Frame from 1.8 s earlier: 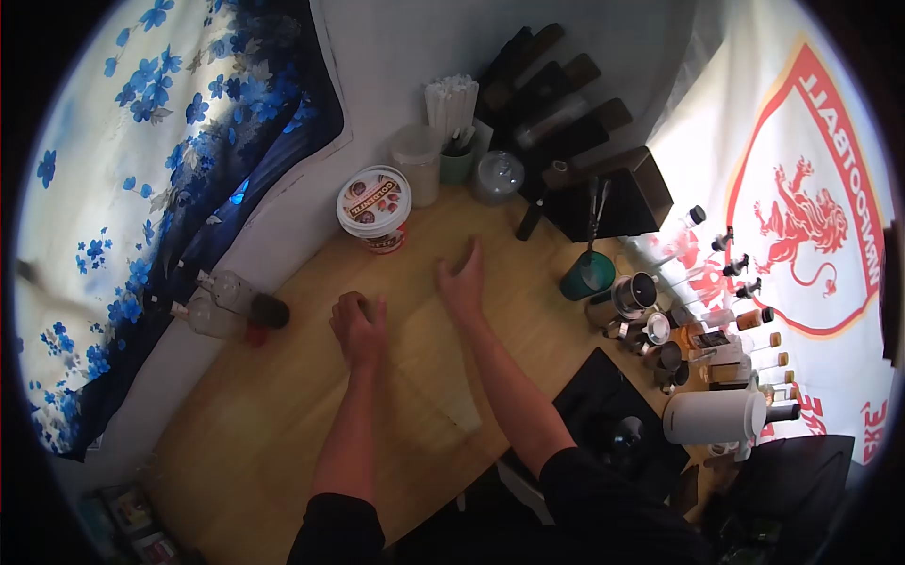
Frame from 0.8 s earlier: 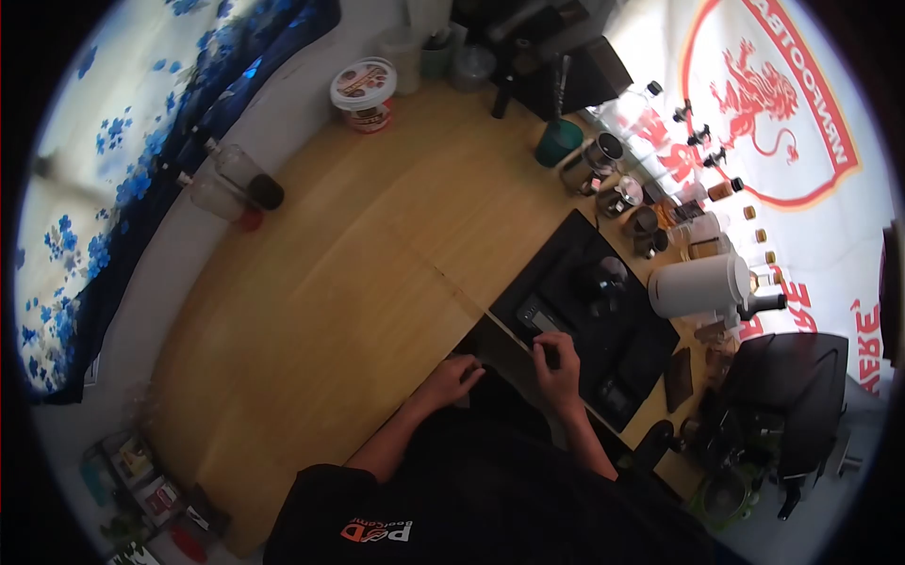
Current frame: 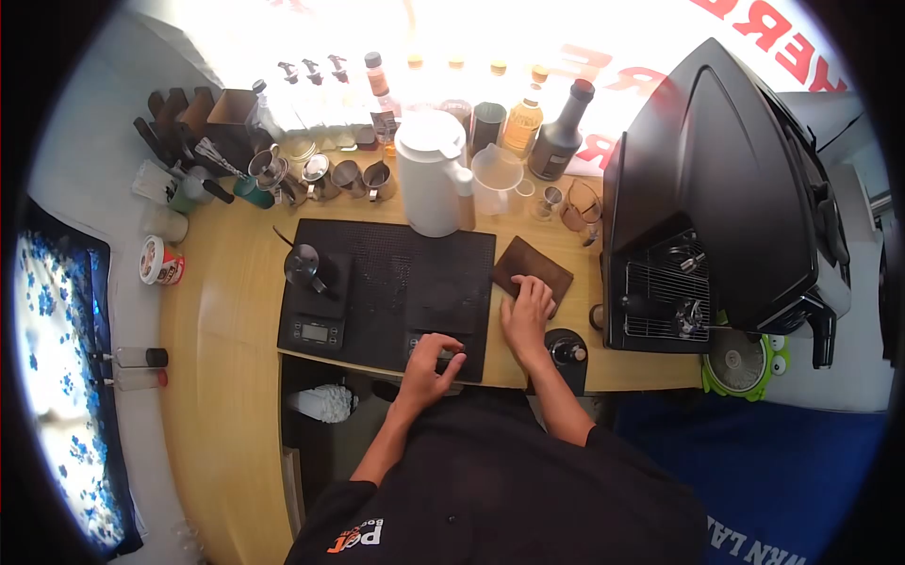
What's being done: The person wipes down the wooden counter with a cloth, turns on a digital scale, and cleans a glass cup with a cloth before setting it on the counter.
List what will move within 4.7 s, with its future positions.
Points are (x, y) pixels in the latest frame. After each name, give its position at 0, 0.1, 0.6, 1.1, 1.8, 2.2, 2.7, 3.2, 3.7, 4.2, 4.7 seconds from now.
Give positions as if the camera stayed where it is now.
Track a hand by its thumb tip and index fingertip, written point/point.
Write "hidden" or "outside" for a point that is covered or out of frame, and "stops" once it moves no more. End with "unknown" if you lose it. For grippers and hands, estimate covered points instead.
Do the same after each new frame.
brown folded cloth: (532, 274) (536, 275) (507, 297) (386, 369) (328, 392) (247, 407) (228, 298) (216, 481) (242, 296) (234, 505) (235, 250)
left hand: (458, 355)/(456, 345) (475, 354)/(472, 344) (452, 351)/(445, 334) (381, 361)/(377, 348) (363, 409)/(359, 404) (280, 407)/(274, 400) (265, 533)/(265, 543) (262, 539)/(265, 544) stops
right hand: (509, 297)/(517, 281) (512, 293)/(520, 280) (529, 278)/(524, 268) (426, 325)/(422, 315) (401, 323)/(361, 352) (305, 397)/(301, 385) (236, 293)/(228, 271) (248, 489)/(228, 478) (249, 300)/(251, 280) (260, 507)/(255, 499) (242, 259)/(252, 242)

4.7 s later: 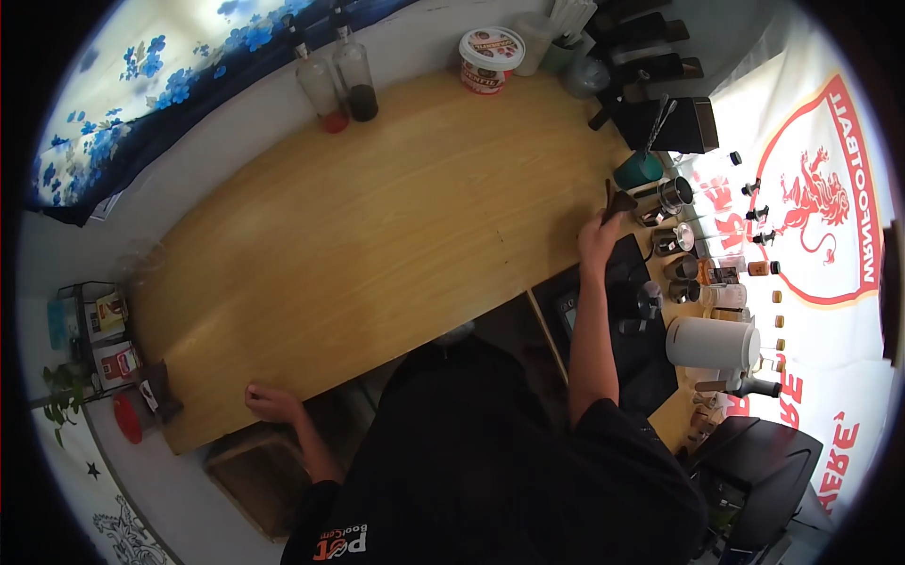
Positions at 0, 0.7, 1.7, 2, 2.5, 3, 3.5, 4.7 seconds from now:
brown folded cloth: (617, 206) (384, 276) (468, 133) (532, 107) (496, 118) (412, 139) (335, 177) (244, 268)
right hand: (597, 206)/(605, 202) (399, 272)/(390, 249) (463, 139)/(460, 117) (533, 111)/(535, 98) (488, 132)/(487, 107) (405, 154)/(395, 121) (339, 172)/(340, 154) (251, 277)/(230, 261)

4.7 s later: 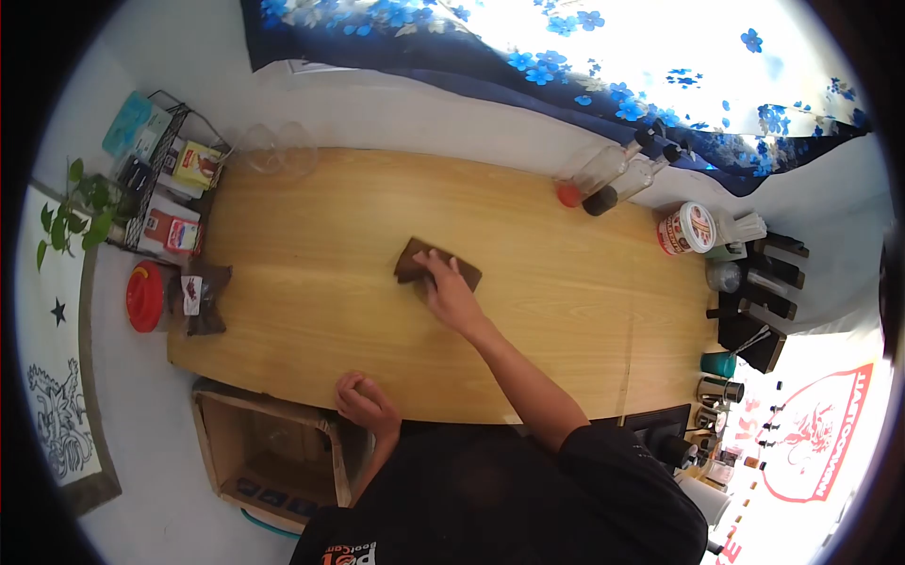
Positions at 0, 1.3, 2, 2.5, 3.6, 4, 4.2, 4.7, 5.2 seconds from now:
brown folded cloth: (436, 268) (473, 216) (494, 259) (311, 407) (300, 408) (584, 305) (635, 290) (476, 213) (512, 207)
left hand: (368, 380)/(361, 378) (226, 461)/(231, 444) (193, 439)/(197, 418) (218, 421)/(228, 397) (214, 414)/(228, 378) (243, 399)/(241, 387) (268, 390)/(249, 383) (272, 379)/(254, 378) (265, 369)/(250, 375)
right hand: (435, 281)/(426, 251) (465, 233)/(461, 202) (498, 259)/(502, 244) (324, 418)/(316, 403) (302, 412)/(297, 395) (587, 297)/(595, 288) (633, 288)/(640, 282) (478, 225)/(481, 212) (510, 220)/(512, 205)

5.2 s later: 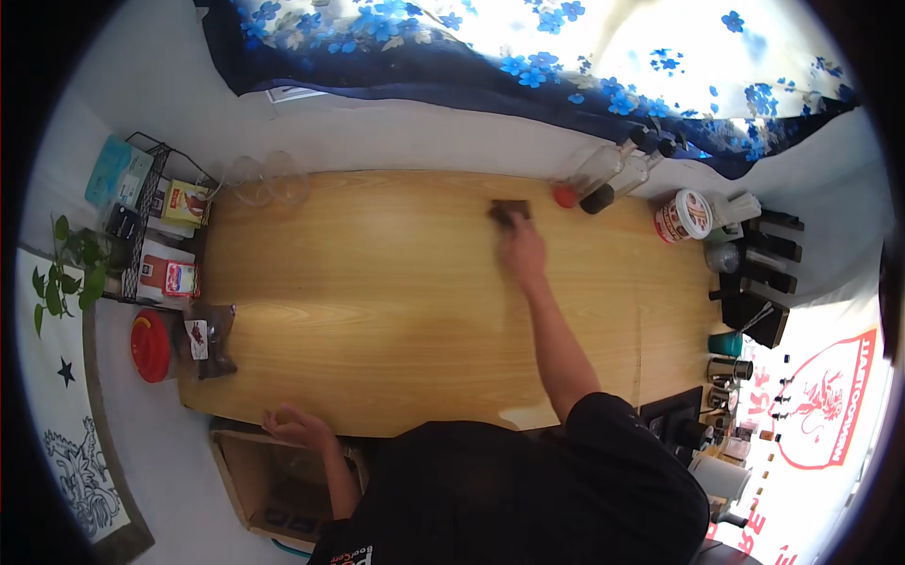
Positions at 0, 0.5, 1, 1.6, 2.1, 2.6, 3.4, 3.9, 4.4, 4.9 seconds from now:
brown folded cloth: (511, 216) (364, 345) (367, 280) (466, 211) (262, 340) (345, 326) (353, 441) (434, 416) (518, 467) (561, 490)
left hand: (283, 405)/(268, 413) (260, 465)/(257, 451) (273, 533)/(270, 515) (263, 520)/(262, 504) (247, 507)/(246, 489) (245, 519)/(242, 500) (312, 478)/(287, 465) (426, 457)/(423, 450) (533, 496)/(533, 493) (590, 514)/(593, 510)
right hand: (510, 229)/(511, 214) (364, 348)/(360, 338) (360, 310)/(349, 300) (433, 223)/(440, 211) (262, 360)/(251, 353) (317, 338)/(322, 328) (343, 461)/(333, 453) (471, 431)/(444, 425) (570, 499)/(556, 487) (602, 529)/(599, 518)

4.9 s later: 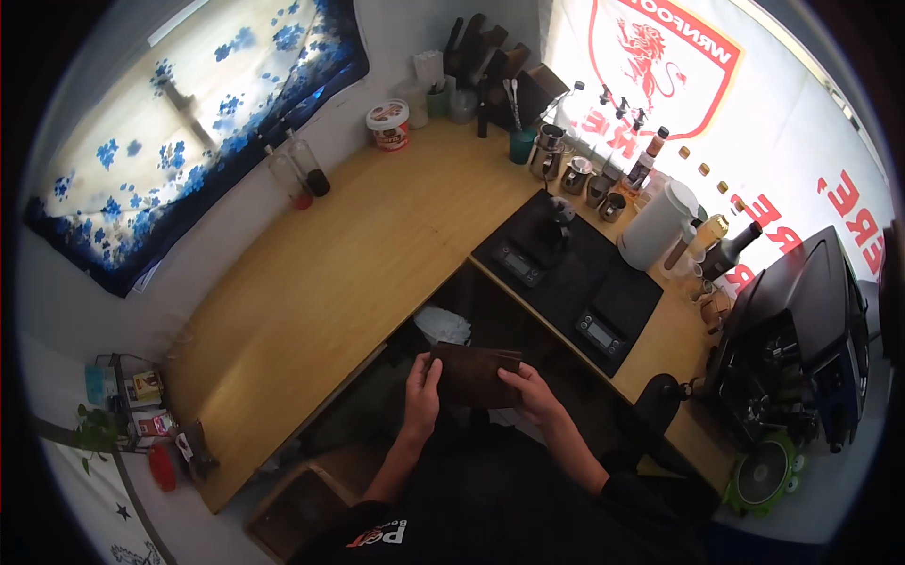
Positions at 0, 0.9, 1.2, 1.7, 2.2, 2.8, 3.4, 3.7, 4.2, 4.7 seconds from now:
brown folded cloth: (475, 377) (505, 363) (529, 358) (588, 398) (630, 407) (669, 342) stops
left hand: (438, 361)/(446, 357) (503, 306)/(509, 306) (525, 310)/(535, 305) (612, 375)/(619, 359) (652, 408)/(657, 398) (685, 350)/(688, 329) (619, 383)/(613, 382) (584, 347)/(580, 351) (491, 330)/(492, 330) (424, 331)/(427, 336)
right hand: (500, 371)/(488, 365) (541, 359)/(535, 344) (581, 370)/(569, 349) (640, 426)/(638, 402) (679, 441)/(689, 423) (723, 393)/(732, 381) (634, 412)/(626, 427) (637, 380)/(631, 396) (588, 334)/(585, 349) (474, 321)/(478, 328)

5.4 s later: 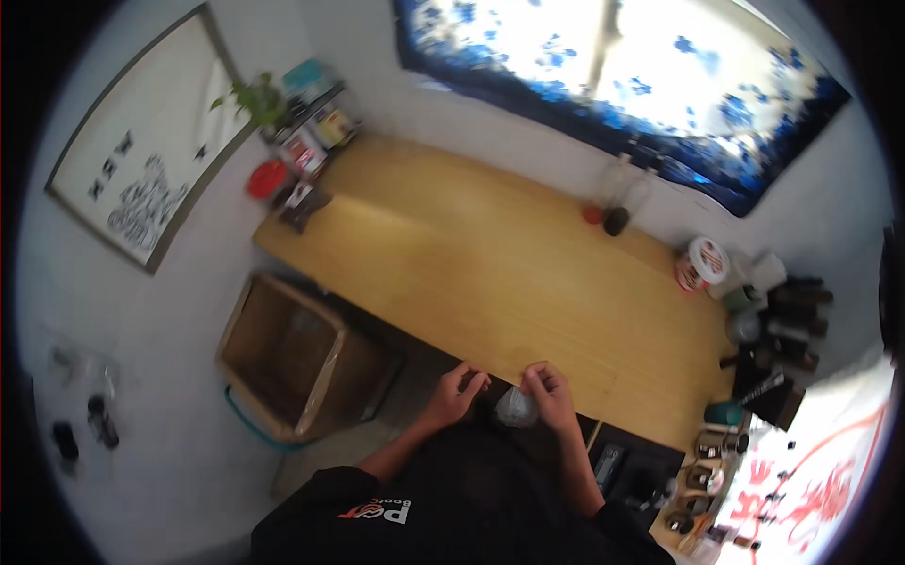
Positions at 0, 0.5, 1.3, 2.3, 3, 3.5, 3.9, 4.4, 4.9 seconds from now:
small black gooseneck kettle: (648, 489) (648, 489) (648, 489) (648, 489) (648, 489) (648, 489) (658, 491) (652, 546) outside
left hand: (479, 375)/(481, 376) (419, 392)/(422, 393) (336, 357)/(331, 359) (329, 339)/(327, 342) (435, 347)/(430, 347) (574, 423)/(577, 419) (607, 471)/(628, 452) (617, 480)/(641, 451) (629, 481)/(639, 452)
right hand: (527, 374)/(522, 378) (459, 348)/(460, 354) (367, 342)/(368, 350) (367, 331)/(367, 338) (522, 376)/(515, 380) (593, 454)/(587, 454) (644, 510)/(642, 512) (637, 558)/(624, 553) outside

